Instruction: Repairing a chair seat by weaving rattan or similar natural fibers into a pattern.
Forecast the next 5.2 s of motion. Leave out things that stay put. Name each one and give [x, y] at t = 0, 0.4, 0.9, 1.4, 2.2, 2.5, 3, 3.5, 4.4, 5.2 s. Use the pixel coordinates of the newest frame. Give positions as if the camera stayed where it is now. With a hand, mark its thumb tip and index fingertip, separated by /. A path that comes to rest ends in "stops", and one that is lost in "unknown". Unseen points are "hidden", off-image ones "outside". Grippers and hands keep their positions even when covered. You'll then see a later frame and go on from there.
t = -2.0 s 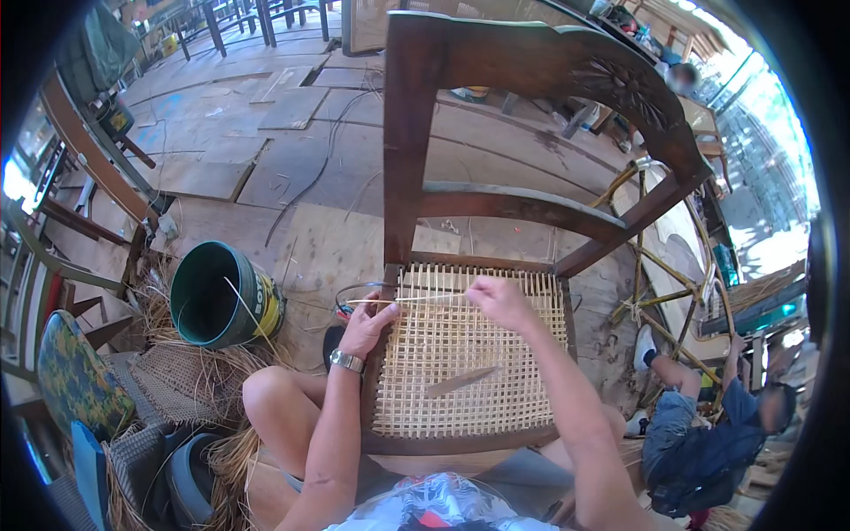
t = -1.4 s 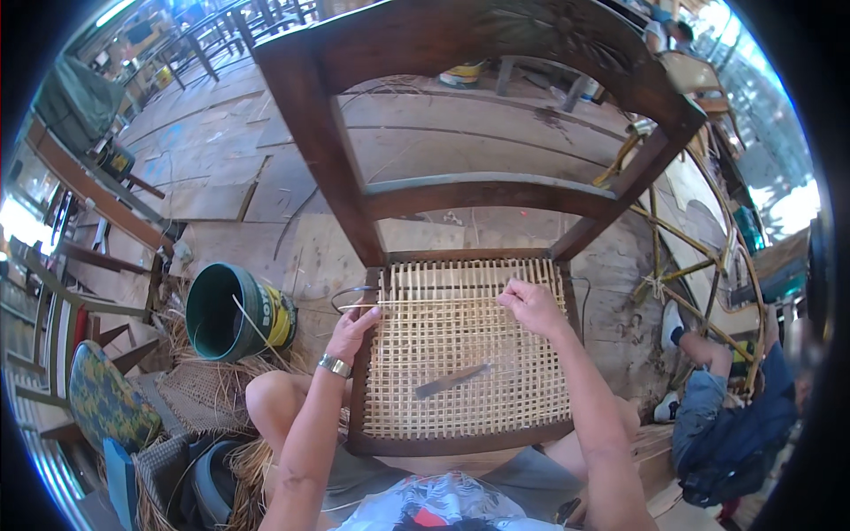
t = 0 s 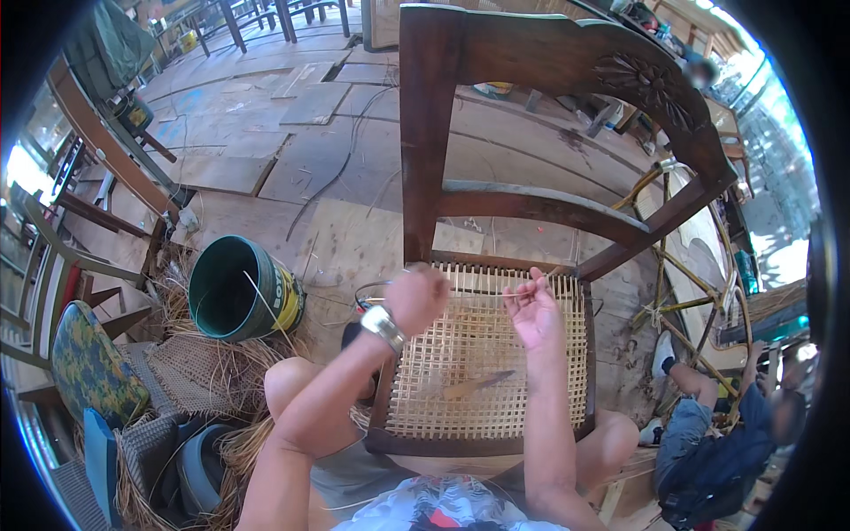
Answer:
pale rattan strand: [458, 300] [454, 314] [444, 316] [415, 323] [429, 321] [430, 321] [422, 327] [423, 325] [415, 325] [408, 320]
long dark flexible weaving strip: [475, 292] [470, 290] [469, 292] [488, 296] [399, 280] [361, 276] [392, 285] [336, 266] [395, 279] [410, 278]
left hand: [448, 289]/[441, 282] [404, 278]/[396, 277] [403, 285]/[394, 286] [396, 290]/[391, 292] [372, 269]/[373, 266] [340, 275]/[326, 278] [377, 283]/[372, 289] [279, 254]/[269, 256] [382, 276]/[380, 279] [393, 272]/[388, 274]
right hand: [541, 280]/[531, 276] [507, 299]/[501, 302] [506, 306]/[501, 307] [434, 290]/[437, 288] [478, 289]/[479, 289] [469, 293]/[470, 296] [456, 297]/[457, 300] [461, 298]/[461, 300] [436, 284]/[436, 285] [413, 278]/[415, 274]

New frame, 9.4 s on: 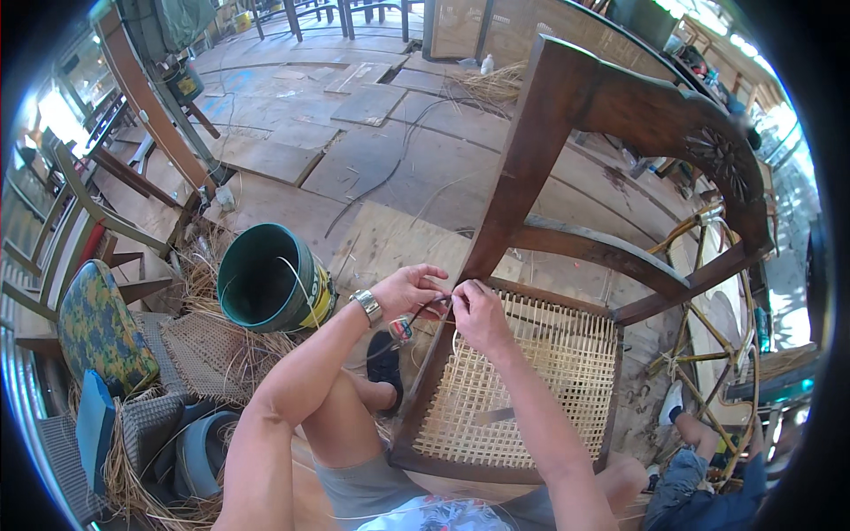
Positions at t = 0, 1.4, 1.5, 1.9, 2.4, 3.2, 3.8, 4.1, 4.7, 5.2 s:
pale rattan strand: [454, 340] [473, 321] [488, 328] [479, 324] [484, 314] [488, 315] [489, 320] [492, 323] [491, 317] [485, 315]
long dark flexible weaving strip: [445, 300] [490, 314] [524, 319] [536, 323] [550, 326] stops
left hand: [441, 287]/[445, 279] [435, 304]/[421, 300] [440, 306]/[427, 302] [429, 307]/[424, 294] [429, 319]/[428, 297] [443, 321]/[434, 321] [446, 315]/[442, 317] [446, 330]/[440, 327] [451, 301]/[450, 291] [440, 316]/[444, 310]
right hand: [457, 294]/[460, 293] [525, 334]/[530, 331] [610, 328]/[611, 327] [620, 343]/[622, 348] [642, 355]/[638, 354] [617, 358]/[620, 348] stops

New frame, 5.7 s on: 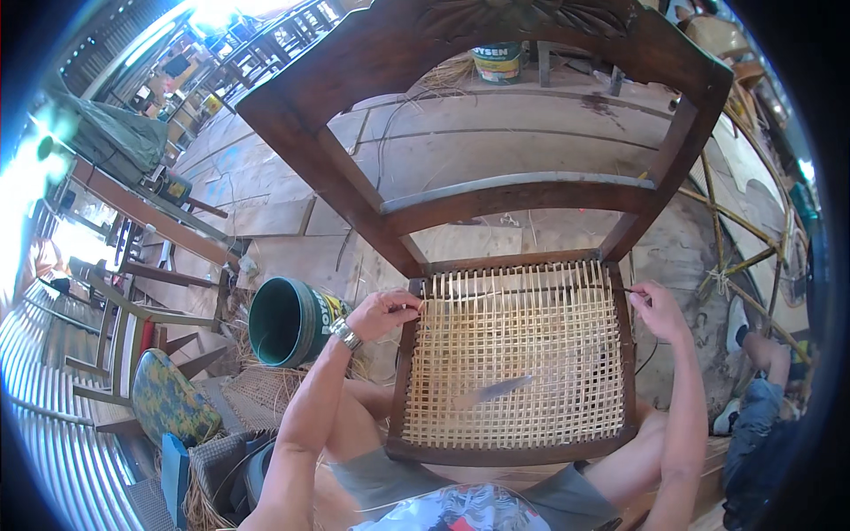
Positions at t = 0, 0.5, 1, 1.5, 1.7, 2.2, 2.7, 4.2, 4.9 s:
pale rattan strand: [461, 296] [462, 299] [465, 299] [462, 301] [462, 301] [508, 293] [534, 285] stops
long dark flexible weaving strip: [531, 288] [539, 290] [562, 288] stops
left hand: [415, 313]/[419, 309] [418, 313]/[417, 305] [414, 311]/[417, 291] [404, 289]/[399, 279] [399, 294]/[391, 296] [501, 295]/[500, 285] [518, 285]/[525, 249] [514, 275]/[504, 261] [517, 273]/[524, 260]
right hand: [633, 296]/[633, 292] [633, 289]/[637, 289] [652, 294]/[657, 296] [620, 293]/[625, 294] [613, 290]/[624, 294] [621, 275]/[625, 292] [611, 274]/[618, 283] [606, 284]/[619, 272] [607, 284]/[618, 274]

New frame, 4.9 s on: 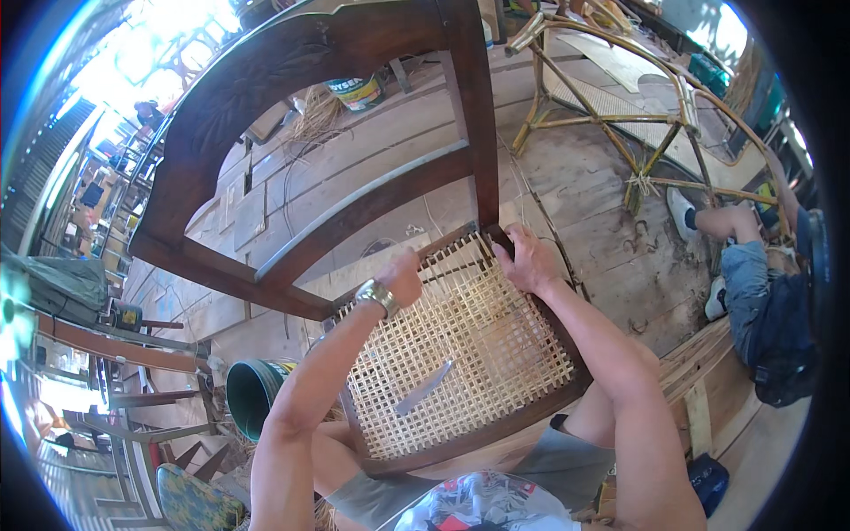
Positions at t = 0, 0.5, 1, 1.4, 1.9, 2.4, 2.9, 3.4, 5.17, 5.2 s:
pale rattan strand: [429, 275] [426, 275] [427, 271] [436, 267] [388, 303] [398, 304] [392, 303] [405, 293] [413, 305] [402, 309]
long dark flexible weaving strip: [465, 267] [465, 267] [465, 267] [465, 267] [465, 267] [482, 254] [413, 280] stops
left hand: [413, 275]/[415, 261] [416, 289]/[412, 274] [416, 275]/[412, 275] [435, 262]/[440, 253] [316, 346]/[308, 339] [331, 333]/[329, 333] [345, 343]/[329, 324] [388, 344]/[371, 316] [407, 351]/[380, 312] [394, 355]/[366, 317]
right hand: [501, 246]/[510, 232] [499, 244]/[510, 232] [498, 244]/[510, 232] [499, 244]/[509, 235] [499, 243]/[512, 234] [561, 213]/[572, 218] [460, 273]/[446, 259] [440, 270]/[445, 267] [470, 285]/[481, 282] [472, 289]/[482, 283]

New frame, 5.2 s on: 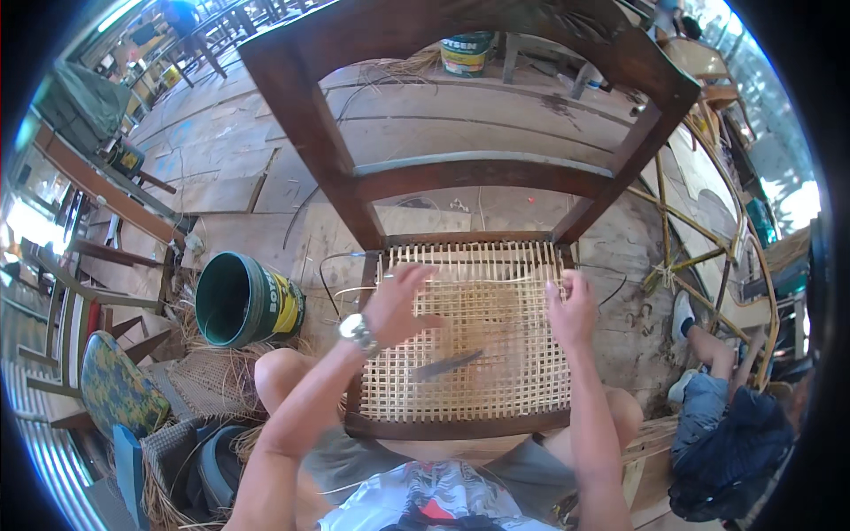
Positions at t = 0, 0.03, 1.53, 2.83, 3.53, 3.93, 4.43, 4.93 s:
pale rattan strand: [465, 281] [455, 280] [395, 288] [426, 284] [428, 286] [438, 285] [442, 287] [455, 283]
flat metal knife blade: [448, 365] [448, 365] [419, 272] [451, 267] [451, 277] [468, 261] [468, 277] [482, 268]
left hand: [439, 322]/[430, 274] [424, 321]/[413, 271] [370, 282]/[365, 294] [433, 325]/[414, 256] [425, 323]/[418, 258] [439, 317]/[431, 248] [445, 325]/[435, 265] [464, 319]/[457, 262]
right hand: [525, 289]/[534, 291] [526, 294]/[536, 292] [403, 282]/[407, 281] [442, 273]/[439, 271] [434, 285]/[434, 279] [454, 269]/[453, 266] [451, 285]/[449, 280] [466, 277]/[467, 274]

